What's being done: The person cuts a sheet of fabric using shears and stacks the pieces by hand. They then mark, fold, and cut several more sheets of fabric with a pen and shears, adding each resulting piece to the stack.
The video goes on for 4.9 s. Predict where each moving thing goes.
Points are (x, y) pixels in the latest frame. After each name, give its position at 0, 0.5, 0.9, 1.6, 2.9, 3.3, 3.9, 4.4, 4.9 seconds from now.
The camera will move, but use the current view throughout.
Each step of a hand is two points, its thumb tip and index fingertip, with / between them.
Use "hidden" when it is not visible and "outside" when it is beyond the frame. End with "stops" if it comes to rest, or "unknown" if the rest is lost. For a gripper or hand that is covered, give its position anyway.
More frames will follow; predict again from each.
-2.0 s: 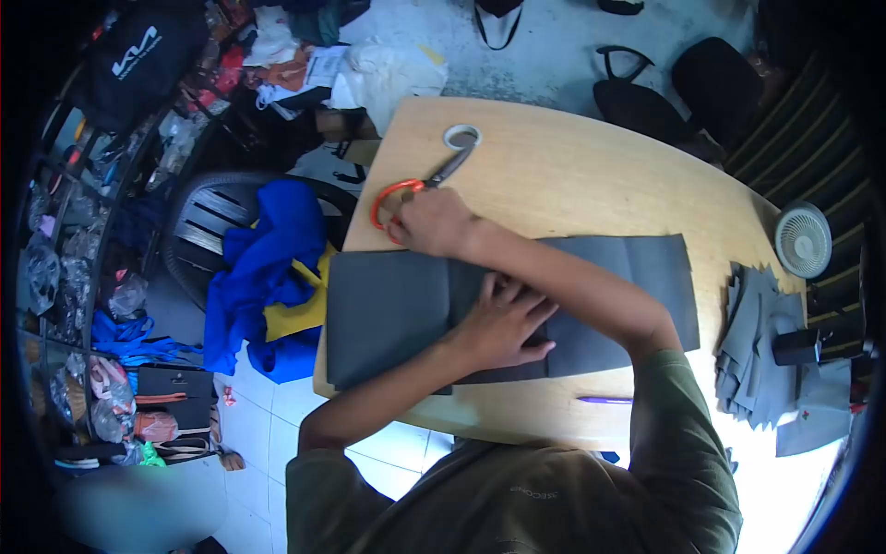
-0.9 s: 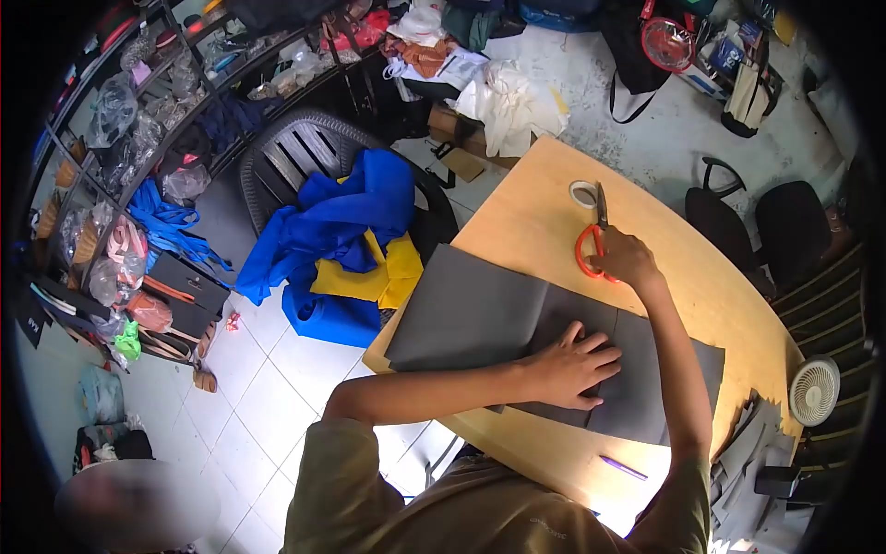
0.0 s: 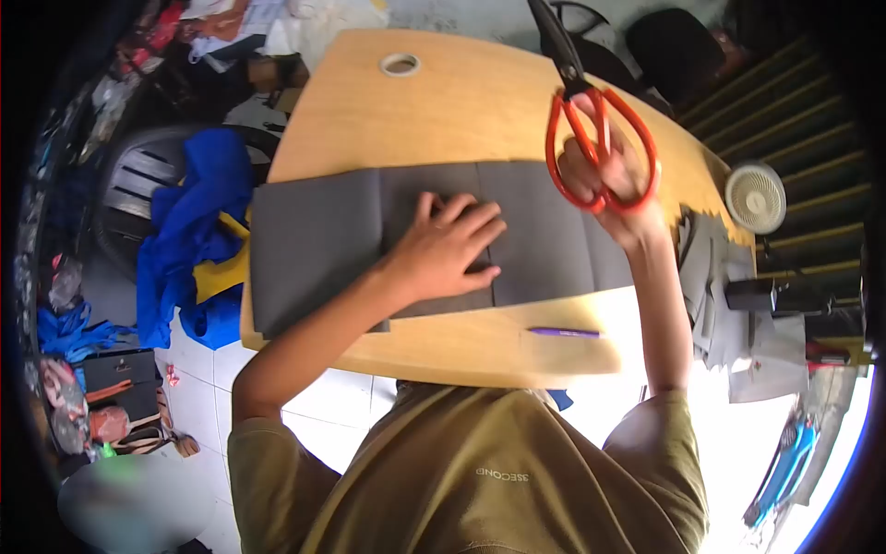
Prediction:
red-handled shears: (579, 94) (586, 377) (543, 386) (518, 381) (511, 376) stops
left hand: (488, 271)/(496, 226) (486, 268)/(497, 224) (487, 265)/(497, 224) (489, 265)/(497, 223) (465, 238)/(496, 222) stops
right hand: (602, 157)/(569, 100) (674, 412)/(558, 376) (603, 432)/(529, 385) (528, 426)/(512, 375) (504, 397)/(505, 373) (503, 397)/(505, 373) (501, 399)/(505, 377) (506, 397)/(504, 378) (511, 401)/(499, 374)

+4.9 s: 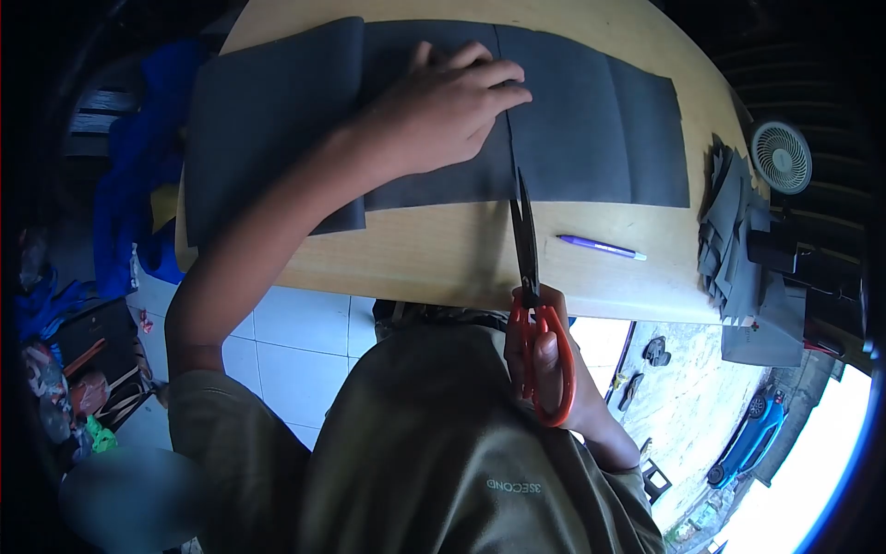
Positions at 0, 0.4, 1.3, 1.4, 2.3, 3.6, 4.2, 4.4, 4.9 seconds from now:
red-handled shears: (532, 298) (534, 288) (533, 263) (532, 260) (530, 259) (543, 269) (541, 246) (540, 234) (537, 203)
left hand: (473, 110)/(518, 96) (473, 111)/(516, 96) (466, 108)/(516, 95) (467, 106)/(517, 94) (466, 105)/(516, 92) (481, 122)/(519, 92) (481, 106)/(521, 81) (483, 99)/(527, 65) (487, 95)/(528, 61)
right hand: (544, 338)/(515, 295) (545, 321)/(518, 298) (546, 278)/(514, 278) (541, 278)/(512, 276) (526, 283)/(517, 280) (583, 298)/(518, 284) (566, 256)/(520, 275) (561, 236)/(523, 267) (554, 201)/(529, 250)

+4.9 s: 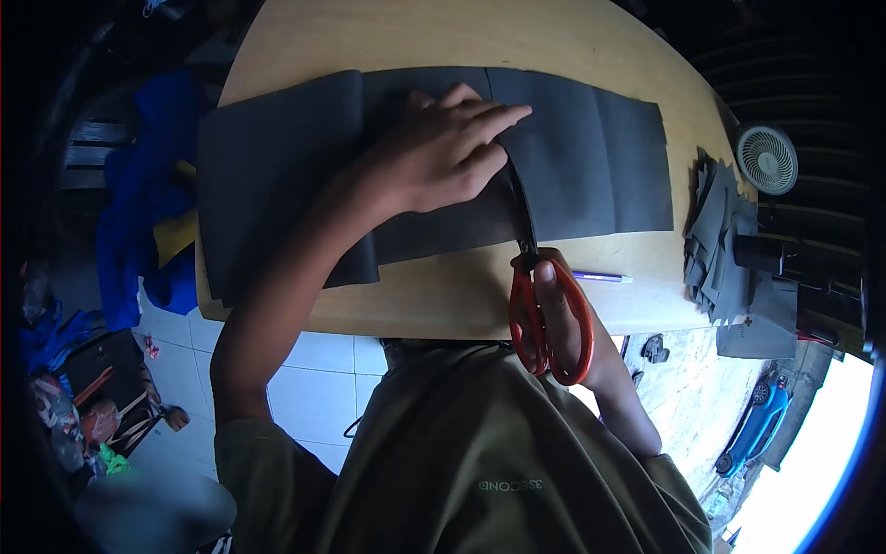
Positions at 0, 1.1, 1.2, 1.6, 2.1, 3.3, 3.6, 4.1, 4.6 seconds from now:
red-handled shears: (529, 256) (523, 260) (524, 266) (526, 283) (527, 297) (537, 271) (530, 238) (526, 225) (526, 227)
left hand: (481, 151)/(518, 110) (477, 134)/(519, 101) (477, 134)/(518, 102) (474, 132)/(515, 101) (473, 133)/(515, 97) (471, 138)/(514, 96) (467, 128)/(509, 96) stops
right hand: (543, 259)/(523, 294) (522, 269)/(518, 284) (525, 276)/(518, 291) (536, 291)/(513, 301) (532, 318)/(514, 307) (559, 272)/(519, 302) (551, 230)/(524, 278) (530, 221)/(524, 263) (526, 221)/(529, 268)

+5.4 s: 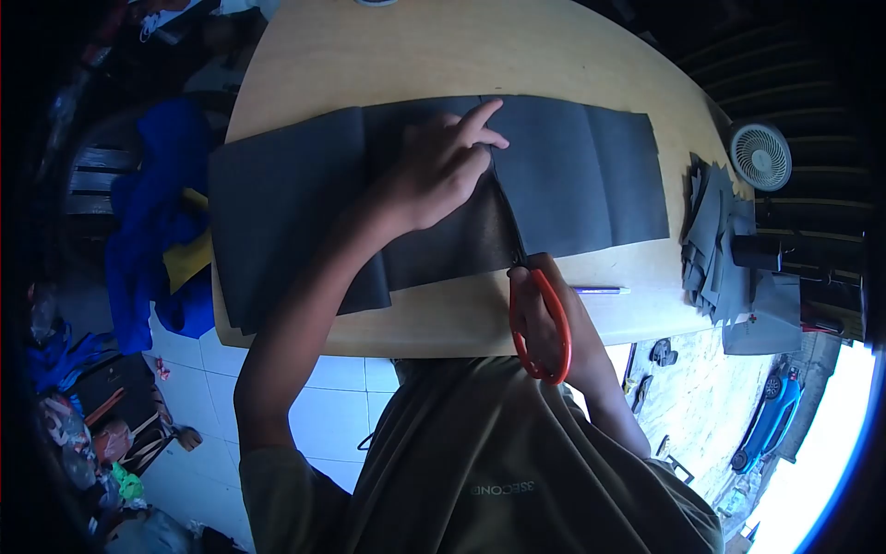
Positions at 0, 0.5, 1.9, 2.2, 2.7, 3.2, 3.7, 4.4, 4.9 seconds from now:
red-handled shears: (523, 263) (526, 272) (545, 280) (547, 283) (544, 287) (537, 284) (524, 233) (521, 219) (523, 222)
left hand: (472, 155)/(502, 107) (471, 167)/(475, 158) (498, 286)/(494, 257) (487, 268)/(490, 257) (493, 252)/(495, 245) (492, 252)/(495, 242) (495, 279)/(499, 253) (497, 281)/(497, 262) (494, 280)/(497, 251)
right hand: (516, 272)/(526, 287) (534, 275)/(520, 296) (570, 275)/(538, 312) (570, 278)/(538, 313) (564, 286)/(542, 311) (552, 284)/(532, 298) (538, 214)/(525, 259) (525, 207)/(522, 246) (519, 227)/(523, 248)

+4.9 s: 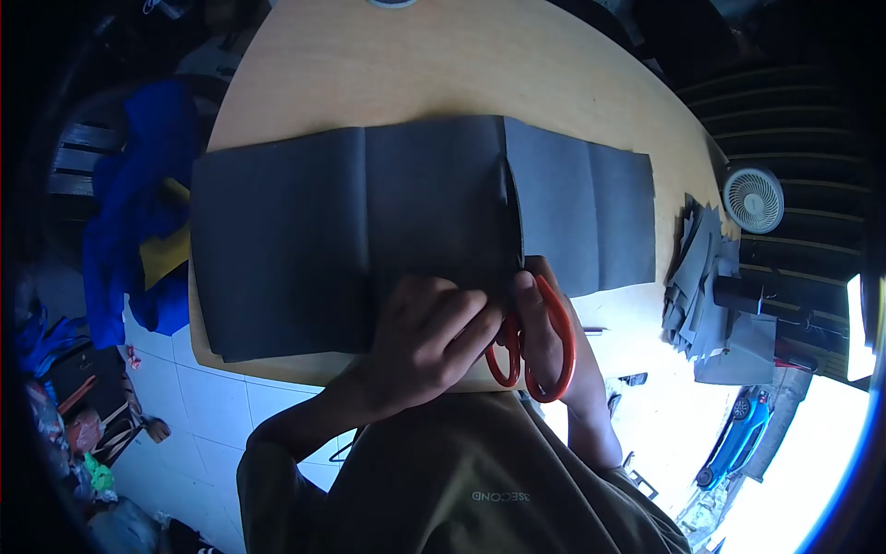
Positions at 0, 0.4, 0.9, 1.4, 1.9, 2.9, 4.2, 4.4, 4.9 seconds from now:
red-handled shears: (521, 274) (526, 290) (538, 291) (542, 296) (550, 288) (553, 292) (545, 275) stops
long dark gray fabric sheet: (396, 235) (402, 245) (412, 239) (419, 249) (415, 233) (413, 234) (400, 240) stops
gray rectangular fabric pieces: (584, 212) (587, 214) (594, 203) (600, 205) (603, 179) (596, 170) (587, 146) stops
left hand: (484, 329)/(491, 303) (484, 334)/(496, 314) (484, 335)/(498, 322) (487, 188)/(478, 142) (513, 127)/(458, 125) (513, 130)/(489, 129) (498, 121)/(444, 128) (499, 126)/(445, 129) (500, 125)/(450, 132)
right hand: (517, 283)/(516, 298) (530, 291)/(521, 303) (556, 340)/(527, 300) (555, 325)/(525, 293) (561, 338)/(534, 290) (570, 337)/(534, 298) (545, 300)/(529, 278) (545, 305)/(532, 275) (552, 312)/(530, 267)

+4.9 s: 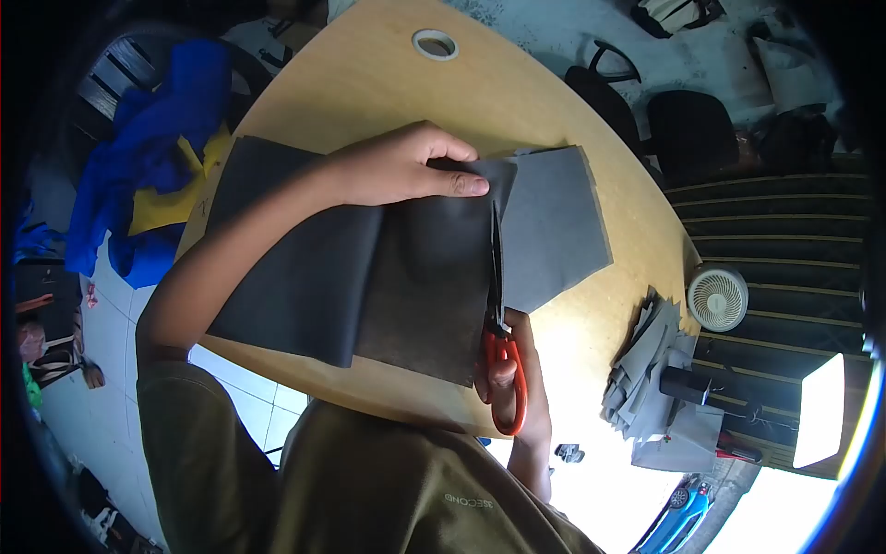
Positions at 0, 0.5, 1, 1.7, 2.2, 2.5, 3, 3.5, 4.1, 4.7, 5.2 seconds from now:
red-handled shears: (498, 325) (500, 321) (501, 322) (503, 358) (486, 378) (473, 400) (458, 410) (468, 378) (472, 362) (472, 353) (475, 352)
long dark gray fabric sheet: (377, 266) (374, 267) (374, 267) (376, 269) (321, 280) (316, 303) (306, 301) (305, 302) (318, 311) stops
gray rectangular fabric pieces: (554, 224) (554, 224) (554, 224) (577, 269) (553, 281) (541, 294) (538, 290) (538, 290) (538, 290) (544, 267) (547, 260)
left hand: (490, 193)/(447, 188) (494, 189)/(432, 178) (492, 191)/(433, 185) (439, 362)/(467, 274) (358, 359)/(376, 295) (390, 312)/(413, 256) (398, 331)/(394, 271) (434, 253)/(420, 228) (451, 249)/(420, 246) (456, 250)/(427, 244) (464, 251)/(437, 241)
right hand: (495, 360)/(486, 321) (498, 364)/(490, 320) (511, 379)/(490, 318) (521, 383)/(485, 365) (489, 399)/(475, 384) (474, 424)/(468, 407) (446, 431)/(458, 405) (462, 404)/(470, 379) (460, 395)/(465, 361) (462, 397)/(463, 349) (458, 398)/(464, 345)

